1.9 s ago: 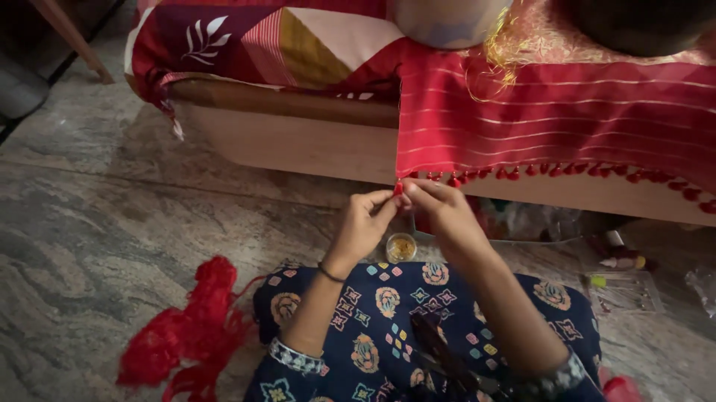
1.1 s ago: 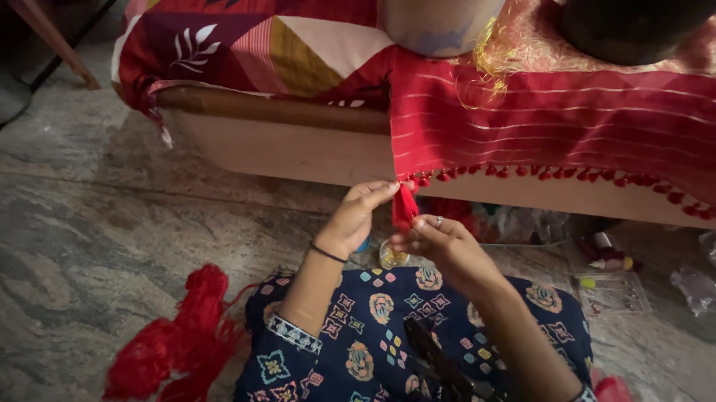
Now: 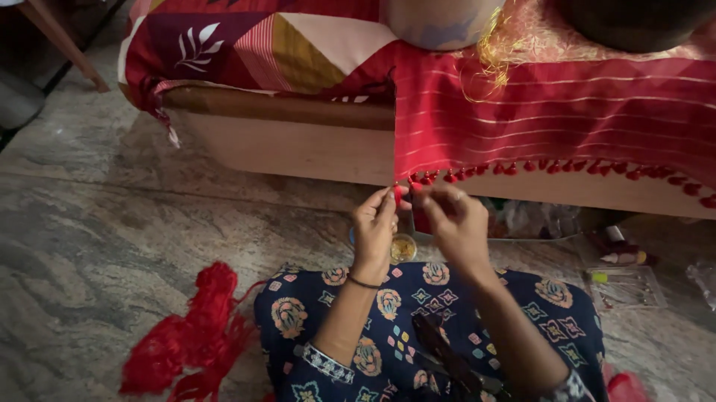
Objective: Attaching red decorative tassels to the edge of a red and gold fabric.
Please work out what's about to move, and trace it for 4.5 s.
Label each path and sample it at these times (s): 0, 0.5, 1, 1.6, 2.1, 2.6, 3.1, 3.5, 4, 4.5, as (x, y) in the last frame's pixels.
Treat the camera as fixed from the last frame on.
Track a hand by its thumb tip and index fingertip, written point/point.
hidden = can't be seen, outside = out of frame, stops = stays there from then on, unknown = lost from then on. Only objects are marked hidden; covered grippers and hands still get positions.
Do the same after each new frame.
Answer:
red thread tassel: (398, 194) (412, 190) (403, 204) (400, 205) (394, 208) (390, 202) (390, 204) (391, 204) (396, 204) (395, 210)
dark brown comb: (441, 348) (441, 348) (441, 348) (443, 343) (449, 215) (456, 243) (480, 234) (465, 249) (469, 337) (469, 337)
right hand: (428, 199)/(423, 190) (413, 199)/(401, 201) (405, 212)/(395, 207) (439, 322)/(445, 312) (463, 206)/(431, 191) (454, 232)/(445, 222) (447, 214)/(432, 206) (451, 236)/(438, 229) (456, 267)/(454, 263) (514, 111)/(509, 104)

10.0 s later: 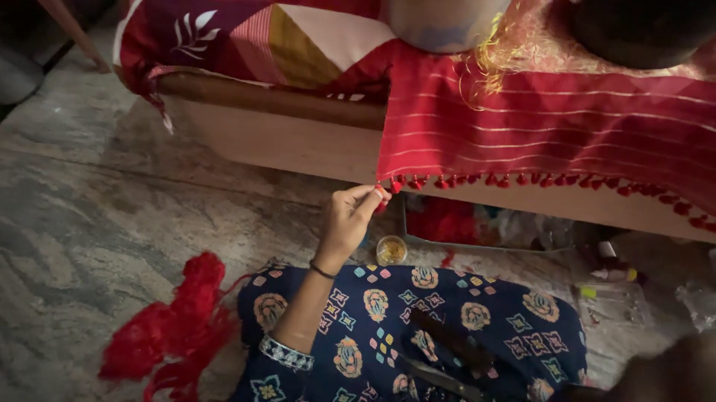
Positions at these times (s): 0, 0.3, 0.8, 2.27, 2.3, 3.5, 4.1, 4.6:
red thread tassel: (381, 204) (383, 203) (392, 198) (394, 197) (394, 197) (392, 194) (392, 203) (391, 194)
left hand: (379, 191)/(388, 196) (380, 190)/(389, 196) (387, 196)/(399, 200) (394, 201)/(402, 202) (394, 201)/(402, 202) (391, 199)/(398, 201) stops
right hand: (532, 266)/(525, 257) (485, 264)/(489, 265) (409, 191)/(406, 189) (398, 209)/(396, 202) (401, 209)/(398, 200) (404, 206)/(401, 195) (393, 204)/(379, 190) (406, 208)/(403, 196)

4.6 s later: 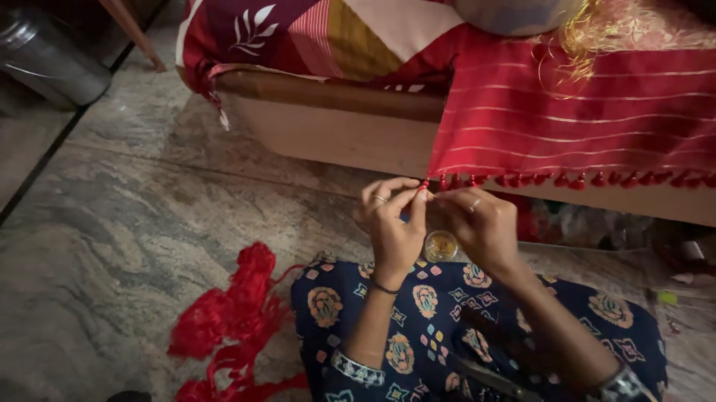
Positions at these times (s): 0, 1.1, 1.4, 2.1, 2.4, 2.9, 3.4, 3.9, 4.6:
red thread tassel: (424, 188) (427, 192) (426, 194) (427, 191) (427, 193) (429, 186) (433, 179) (443, 185) (429, 185)
gold thread strand: (426, 191) (409, 168) (412, 164) (412, 167) (409, 166) (417, 166) (418, 167) (434, 180) (424, 180)
left hand: (423, 193)/(428, 195) (423, 190)/(422, 201) (424, 190)/(422, 201) (427, 191)/(424, 199) (425, 190)/(422, 197) (427, 188)/(421, 192) (427, 186)/(426, 175) (434, 185)/(435, 178) (418, 179)/(418, 178)
right hand: (441, 202)/(437, 190) (438, 189)/(441, 189) (452, 186)/(447, 188) (436, 202)/(433, 200) (443, 203)/(439, 196) (439, 184)/(431, 182) (443, 175)/(436, 176) (447, 188)/(450, 186) (431, 198)/(438, 184)

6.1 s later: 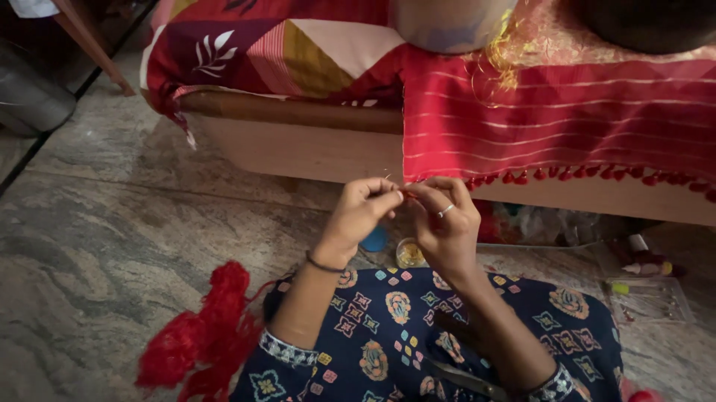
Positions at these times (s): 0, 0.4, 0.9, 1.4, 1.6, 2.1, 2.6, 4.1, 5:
gold thread strand: (397, 186) (402, 187) (397, 179) (407, 191) (407, 190) (409, 189) (405, 192) (414, 198) (412, 194)
left hand: (399, 195)/(404, 199) (404, 195)/(406, 192) (404, 193)/(401, 189) (400, 189)/(402, 191) (396, 185)/(393, 187) (400, 184)/(401, 188) (391, 187)/(390, 189) (402, 196)/(404, 197) (400, 189)/(398, 191)
right hand: (415, 200)/(412, 187) (416, 203)/(419, 196) (417, 196)/(417, 188) (422, 197)/(424, 195) (425, 195)/(426, 195) (423, 197)/(423, 198) (419, 203)/(424, 194) (431, 199)/(427, 197) (431, 196)/(428, 198)

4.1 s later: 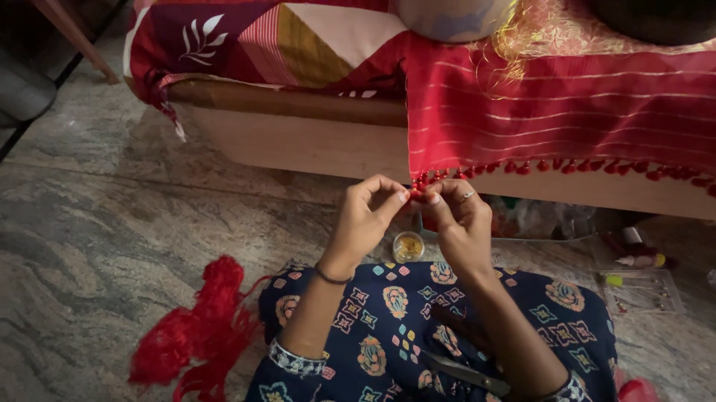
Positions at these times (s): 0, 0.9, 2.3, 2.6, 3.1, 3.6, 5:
red thread tassel: (415, 194) (414, 195) (412, 190) (414, 186) (426, 196) (439, 198) hidden
gold thread strand: (415, 192) (413, 188) (413, 183) (415, 181) (423, 184) (446, 177) (378, 171)
left hand: (403, 190)/(405, 192) (400, 183)/(398, 184) (403, 179)/(403, 177) (407, 180)/(407, 178) (412, 182)/(411, 184) (435, 178)/(454, 186) (397, 186)/(384, 187)
right hand: (432, 193)/(428, 191) (433, 190)/(429, 193) (425, 186)/(421, 182) (422, 189)/(418, 186) (449, 176)/(450, 172) (451, 179)/(449, 168) outside

